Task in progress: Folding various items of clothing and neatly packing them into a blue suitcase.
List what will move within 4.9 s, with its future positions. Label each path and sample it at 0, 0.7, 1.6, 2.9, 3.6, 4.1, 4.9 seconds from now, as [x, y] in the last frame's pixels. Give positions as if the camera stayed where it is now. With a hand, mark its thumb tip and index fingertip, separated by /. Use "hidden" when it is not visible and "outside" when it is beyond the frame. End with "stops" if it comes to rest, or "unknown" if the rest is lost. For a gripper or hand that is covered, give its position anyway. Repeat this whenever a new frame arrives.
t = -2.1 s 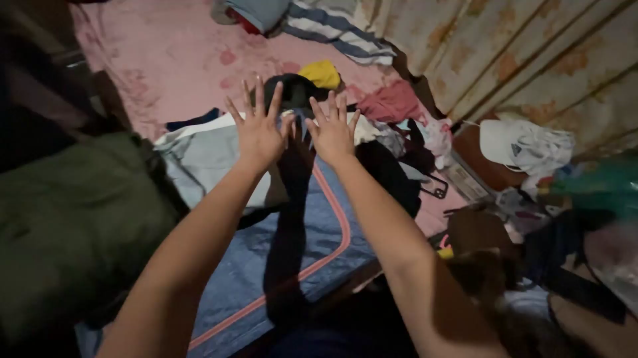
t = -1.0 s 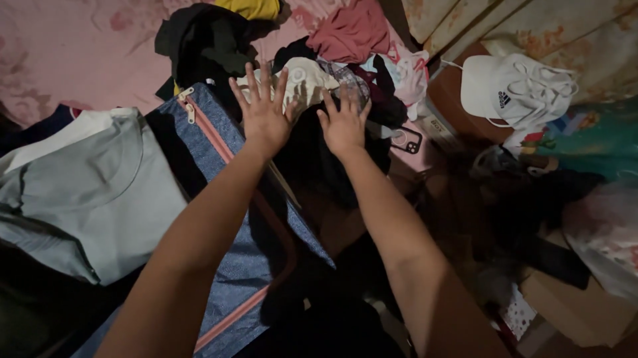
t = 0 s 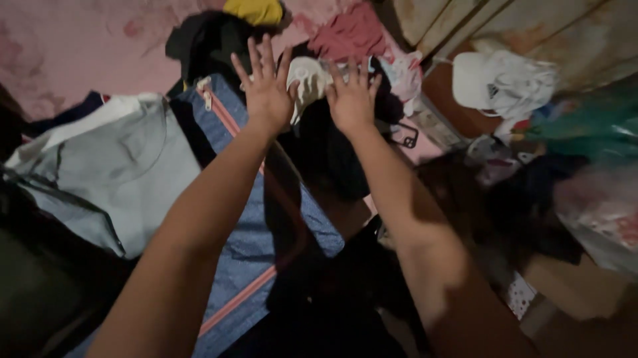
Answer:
pink shirt: [349, 35] [349, 35] [349, 35] outside [225, 29] [16, 89] [85, 161]
left hand: [298, 79]/[287, 43] [307, 42]/[294, 6] [304, 19]/outside [328, 7]/outside [205, 35]/[218, 30] [2, 110]/outside [92, 161]/outside
right hand: [328, 86]/[332, 58] [338, 51]/[343, 31] [330, 31]/outside outside [274, 6]/outside [122, 25]/outside [123, 140]/[93, 101]

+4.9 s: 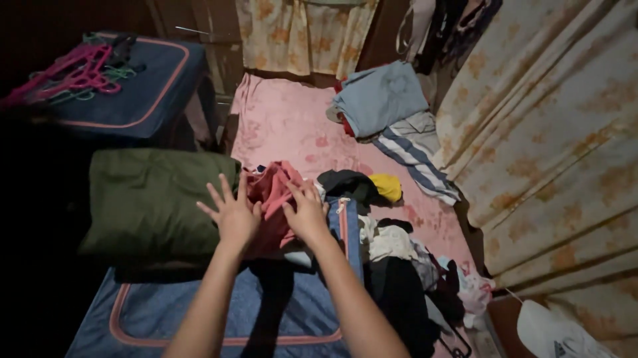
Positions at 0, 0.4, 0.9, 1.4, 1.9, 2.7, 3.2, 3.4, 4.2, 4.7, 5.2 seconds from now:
pink shirt: [272, 207] [271, 205] [271, 205] [271, 205] [271, 205] [271, 205] [277, 203] [275, 203] [264, 186] [238, 186] [243, 181]
left hand: [260, 205]/[243, 172] [249, 196]/[237, 171] [259, 206]/[250, 179] [269, 206]/[256, 178] [265, 205]/[252, 178] [261, 207]/[246, 180] [263, 208]/[249, 182] [267, 211]/[254, 184] [245, 180]/[258, 175] [220, 172]/[238, 162] [198, 166]/[217, 157]
right hand: [285, 207]/[290, 182] [285, 200]/[290, 178] [281, 209]/[289, 182] [295, 208]/[301, 185] [289, 207]/[296, 184] [285, 210]/[292, 188] [285, 221]/[299, 202] [295, 197]/[293, 193] [315, 190]/[314, 179] [285, 214]/[297, 172] [317, 189]/[306, 181]

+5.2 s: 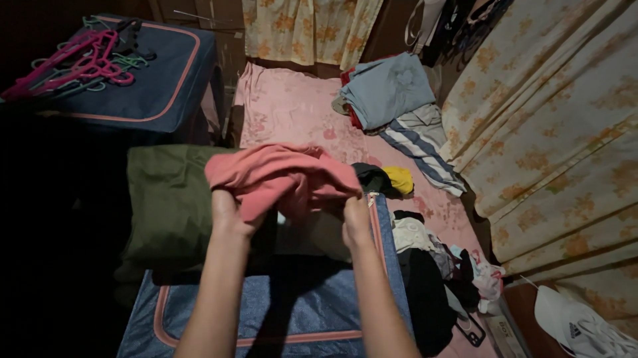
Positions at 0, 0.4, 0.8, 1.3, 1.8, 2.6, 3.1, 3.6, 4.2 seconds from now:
pink shirt: [283, 179] [292, 178] [278, 174] [289, 179] [305, 131] [278, 166] [286, 194] [277, 182] [300, 167]
left hand: [231, 164]/[250, 155] [225, 172]/[243, 160] [238, 169]/[250, 158] [265, 180]/[264, 171] [248, 136]/[268, 132] [208, 124]/[220, 111] [286, 154]/[292, 120] [294, 134]/[296, 134] [259, 120]/[265, 109]
right hand: [348, 185]/[336, 177] [356, 176]/[343, 163] [325, 157]/[317, 149] [313, 162]/[315, 154] [340, 126]/[332, 107] [359, 158]/[355, 145] [313, 160]/[303, 137] [321, 176]/[317, 167] [402, 149]/[390, 142]

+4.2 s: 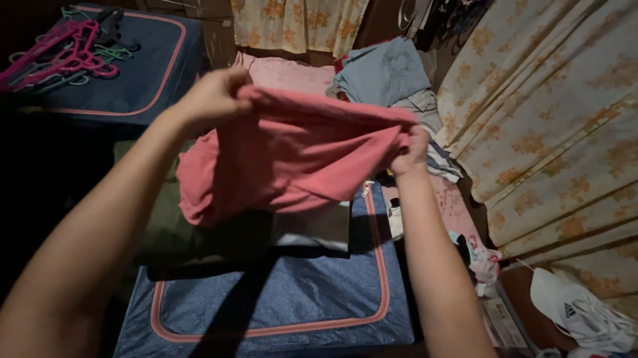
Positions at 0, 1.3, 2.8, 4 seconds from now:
pink shirt: [289, 151] [271, 191] [292, 153] [285, 103]
left hand: [245, 104]/[250, 93] [232, 155]/[214, 142] [279, 145]/[282, 136] [296, 103]/[256, 74]
right hand: [391, 130]/[378, 123] [281, 225]/[277, 193] [313, 165]/[310, 160] [433, 136]/[415, 117]

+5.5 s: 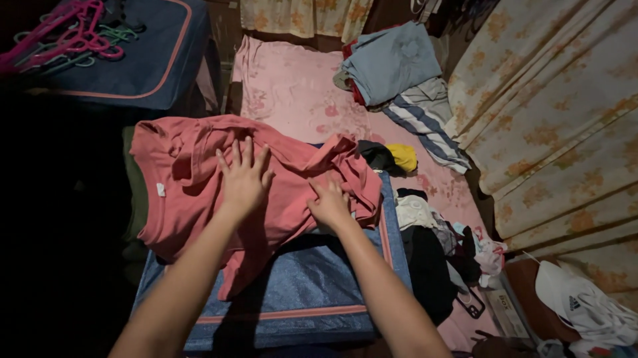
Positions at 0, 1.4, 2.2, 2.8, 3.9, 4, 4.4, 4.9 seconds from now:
left hand: [272, 171]/[264, 145] [315, 197]/[314, 180] [326, 205]/[328, 194] [322, 196]/[322, 181] [302, 187]/[300, 161] [301, 188]/[300, 160] [303, 187]/[302, 160] [296, 176]/[298, 153]
right hand: [307, 202]/[311, 179] [332, 205]/[328, 185] [343, 189]/[344, 188] [324, 179]/[323, 169] [310, 185]/[316, 163] [310, 186]/[317, 164] [312, 185]/[317, 161] [329, 177]/[326, 150]

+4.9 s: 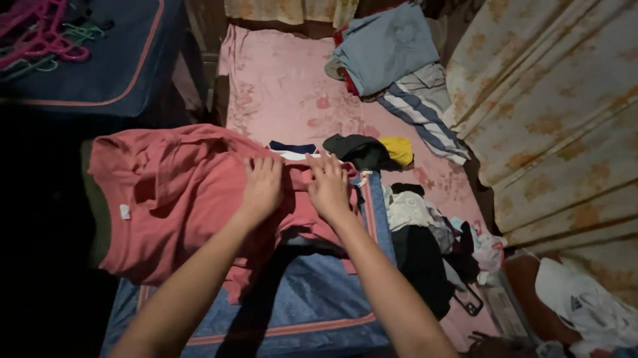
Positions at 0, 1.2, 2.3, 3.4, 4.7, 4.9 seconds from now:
pink shirt: [217, 204] [221, 210] [239, 201] [242, 200] [240, 206] [241, 208]
left hand: [277, 182]/[279, 158] [322, 206]/[319, 183] [248, 181]/[244, 155] [203, 155]/[199, 146] [216, 148]/[205, 120] [230, 162]/[221, 134]
right hand: [312, 182]/[308, 154] [344, 194]/[361, 172] [280, 168]/[280, 138] [247, 130]/[250, 122] [253, 159]/[256, 134] [266, 169]/[270, 144]

